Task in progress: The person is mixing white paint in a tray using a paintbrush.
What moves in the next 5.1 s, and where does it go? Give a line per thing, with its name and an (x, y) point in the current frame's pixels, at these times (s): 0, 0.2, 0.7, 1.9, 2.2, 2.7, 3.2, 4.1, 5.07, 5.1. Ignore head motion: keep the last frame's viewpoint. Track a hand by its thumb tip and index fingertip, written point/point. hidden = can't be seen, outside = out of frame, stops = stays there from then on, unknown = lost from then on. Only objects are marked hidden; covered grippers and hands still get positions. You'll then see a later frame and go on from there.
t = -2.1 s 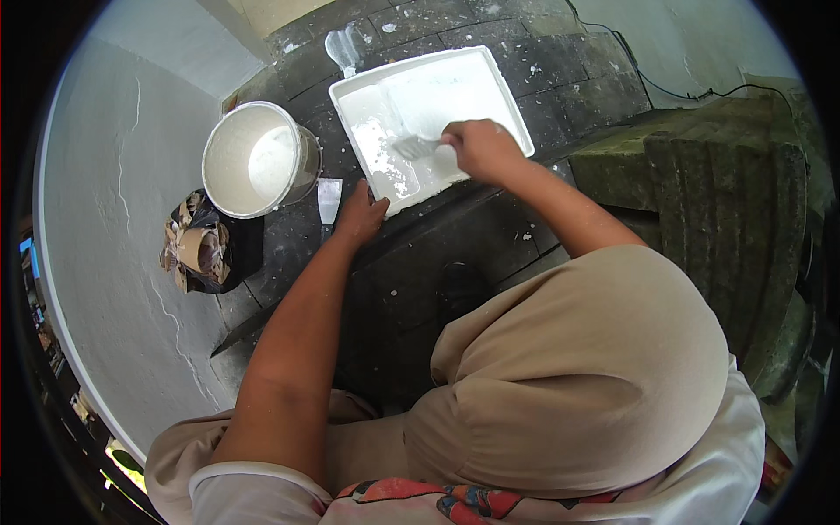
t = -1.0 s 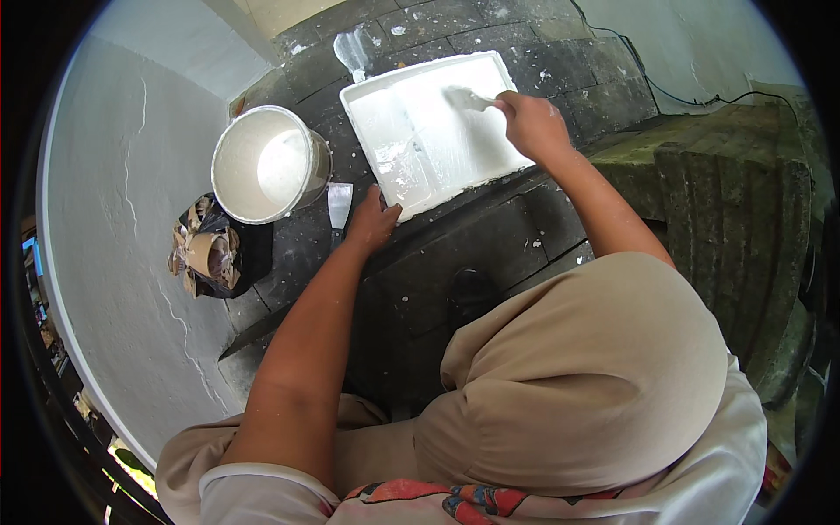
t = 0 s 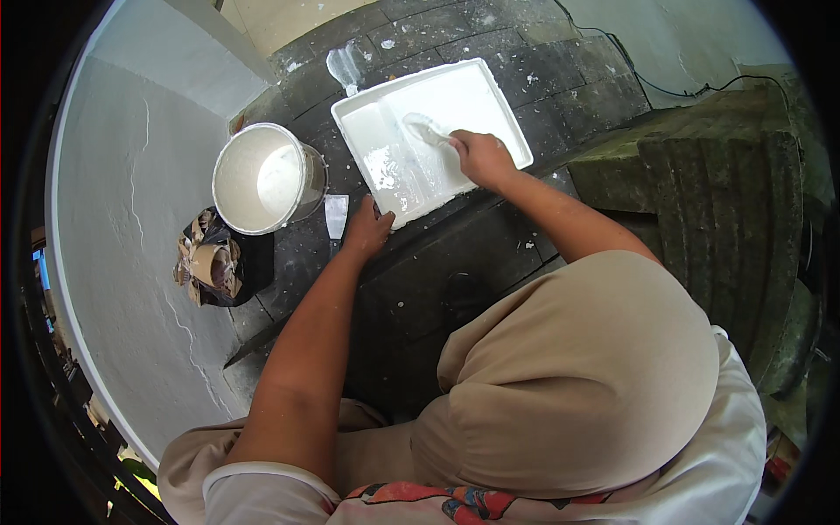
paint-covered paintbrush: (434, 135) (426, 147) (460, 143) (422, 139) (444, 130) (431, 128) (458, 132) (492, 117) (408, 161) (419, 153)
left hand: (392, 213)/(378, 211) (390, 215)/(375, 213) (392, 214)/(378, 209) (390, 214)/(376, 211) (373, 223)/(357, 225) (350, 248)/(330, 241) (346, 248)/(326, 242) (354, 248)/(340, 244) (374, 254)/(363, 265) (374, 255)/(363, 266)
right hand: (453, 141)/(453, 141) (455, 146)/(453, 146) (481, 151)/(480, 153) (458, 143)/(456, 141) (476, 141)/(475, 140) (472, 148)/(468, 139) (489, 153)/(488, 145) (507, 134)/(507, 133) (437, 171)/(435, 169) (446, 166)/(444, 164)

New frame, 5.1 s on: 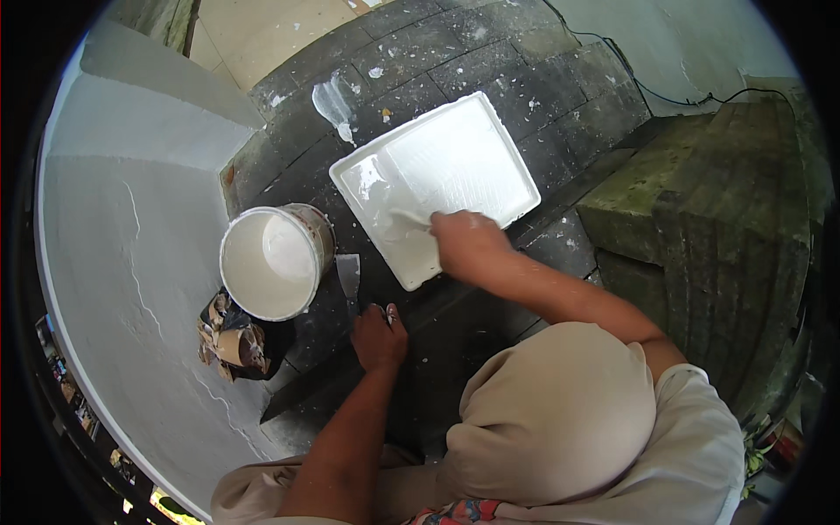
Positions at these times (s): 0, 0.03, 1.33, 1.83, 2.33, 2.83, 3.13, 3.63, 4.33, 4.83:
paint-covered paintbrush: (420, 220) (431, 211) (453, 156) (459, 130) (466, 149) (480, 125) (401, 141) (458, 140) (428, 195) (428, 212)
right hand: (451, 230)/(449, 226) (461, 225)/(457, 221) (493, 181)/(488, 173) (473, 156)/(472, 153) (480, 171)/(481, 164) (497, 137)/(501, 142) (411, 169)/(413, 171) (477, 159)/(476, 154) (460, 205)/(458, 200) (463, 227)/(461, 222)

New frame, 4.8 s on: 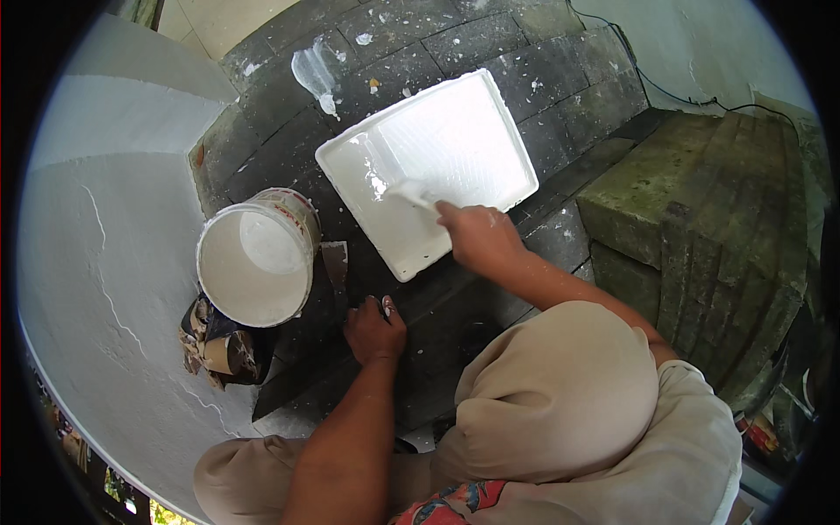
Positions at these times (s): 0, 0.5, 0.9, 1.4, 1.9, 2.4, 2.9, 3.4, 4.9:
paint-covered paintbrush: (421, 201) (445, 150) (486, 117) (488, 164) (502, 191) (526, 187) (454, 220) (492, 207) (459, 159)
right hand: (459, 219)/(456, 212) (464, 179)/(460, 166) (526, 146)/(515, 129) (535, 189)/(518, 171) (537, 211)/(523, 197) (549, 203)/(543, 196) (480, 227)/(477, 223) (501, 211)/(508, 212) (485, 171)/(486, 172)

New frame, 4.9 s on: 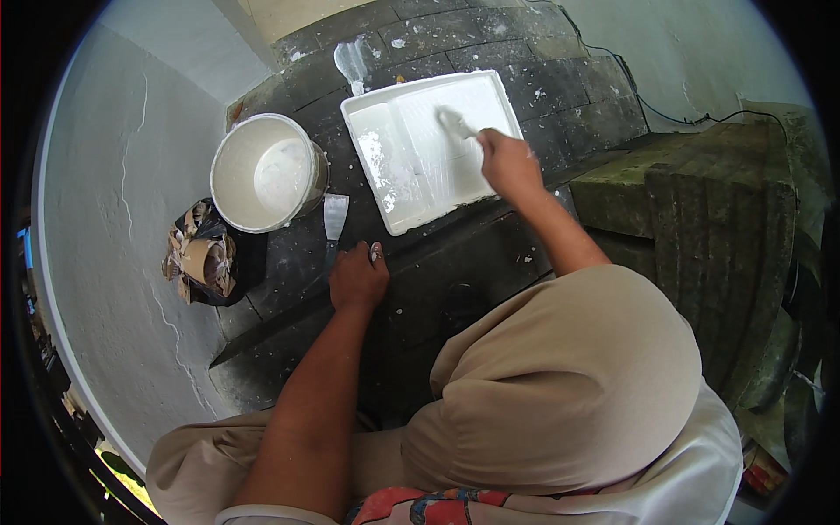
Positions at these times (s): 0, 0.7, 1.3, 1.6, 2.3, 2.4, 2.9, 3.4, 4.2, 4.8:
paint-covered paintbrush: (463, 129) (511, 146) (499, 132) (432, 168) (448, 153) (449, 151) (395, 117) (358, 129) (368, 110) (366, 158)
left hand: (377, 247)/(367, 259) (380, 245)/(372, 258) (380, 244)/(372, 258) (378, 245)/(370, 258) (377, 245)/(368, 258) (378, 245)/(370, 257) (380, 234)/(363, 222) (400, 230)/(383, 204) stops
right hand: (485, 140)/(487, 145) (525, 161)/(525, 164) (518, 140)/(515, 141) (460, 173)/(456, 177) (475, 183)/(484, 184) (476, 180)/(486, 182) (417, 125)/(422, 121) (367, 125)/(377, 118) (389, 97)/(401, 98) (400, 151)/(382, 147)

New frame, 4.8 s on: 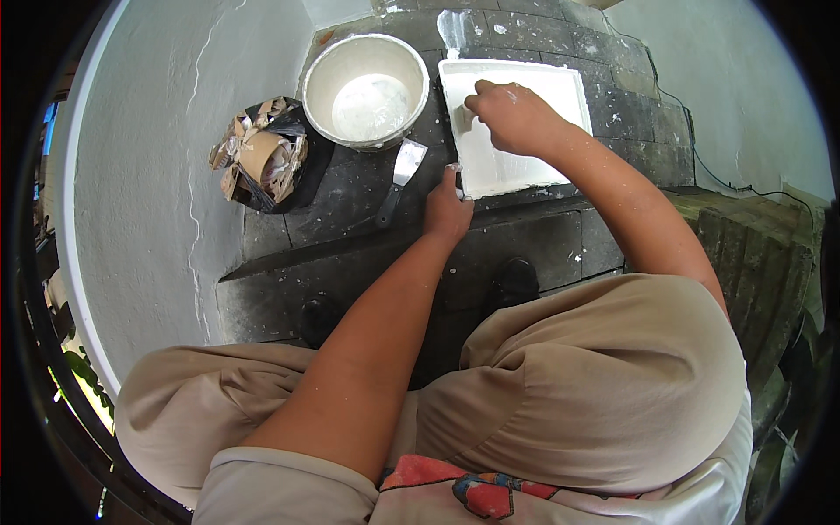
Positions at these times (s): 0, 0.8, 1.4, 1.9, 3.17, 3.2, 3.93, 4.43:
paint-covered paintbrush: (466, 115) (517, 117) (487, 194) (522, 189) (509, 194) (510, 195) (531, 190) (571, 147)
left hand: (468, 197)/(456, 166) (468, 198)/(457, 170) (460, 192)/(444, 179) (459, 192)/(443, 180) (460, 192)/(444, 182) (459, 192)/(443, 183) (459, 193)/(445, 183) (444, 190)/(433, 183)
right hand: (500, 119)/(483, 111) (557, 128)/(545, 114) (516, 223)/(506, 204) (558, 201)/(549, 188) (542, 214)/(533, 201) (542, 217)/(532, 204) (564, 192)/(555, 194) (592, 182)/(589, 192)

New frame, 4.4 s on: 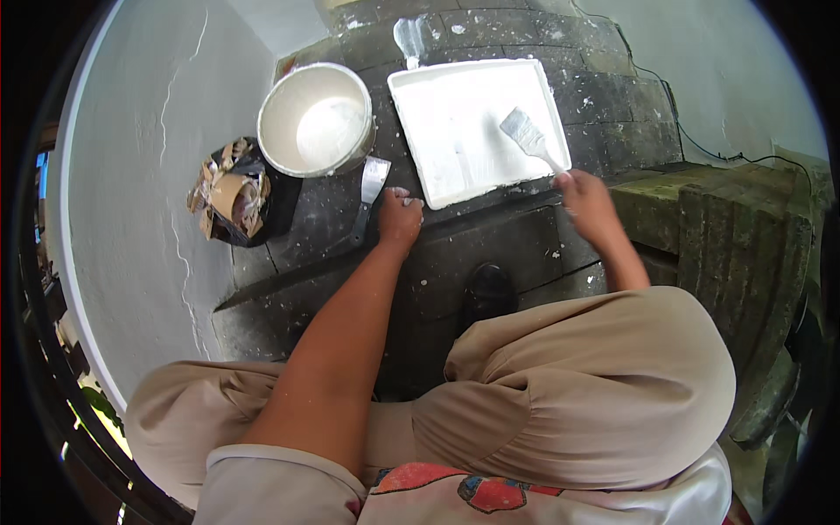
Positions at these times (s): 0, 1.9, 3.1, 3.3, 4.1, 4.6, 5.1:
paint-covered paintbrush: (533, 142) (510, 140) (516, 130) (509, 139) (534, 144) (503, 146) (506, 158)
metal putty knife with dark handle: (369, 196) (379, 188) (486, 163) (477, 163) (415, 160) (452, 159) (452, 162)
left hand: (416, 203)/(405, 196) (381, 220)/(363, 206) (477, 190)/(458, 181) (474, 187)/(453, 184) (418, 183)/(396, 179) (446, 180)/(430, 178) (445, 181)/(430, 176)
right hand: (558, 176)/(558, 186) (545, 166)/(537, 169) (536, 161)/(535, 149) (542, 170)/(540, 158) (562, 169)/(559, 161) (542, 176)/(538, 162) (548, 184)/(541, 170)

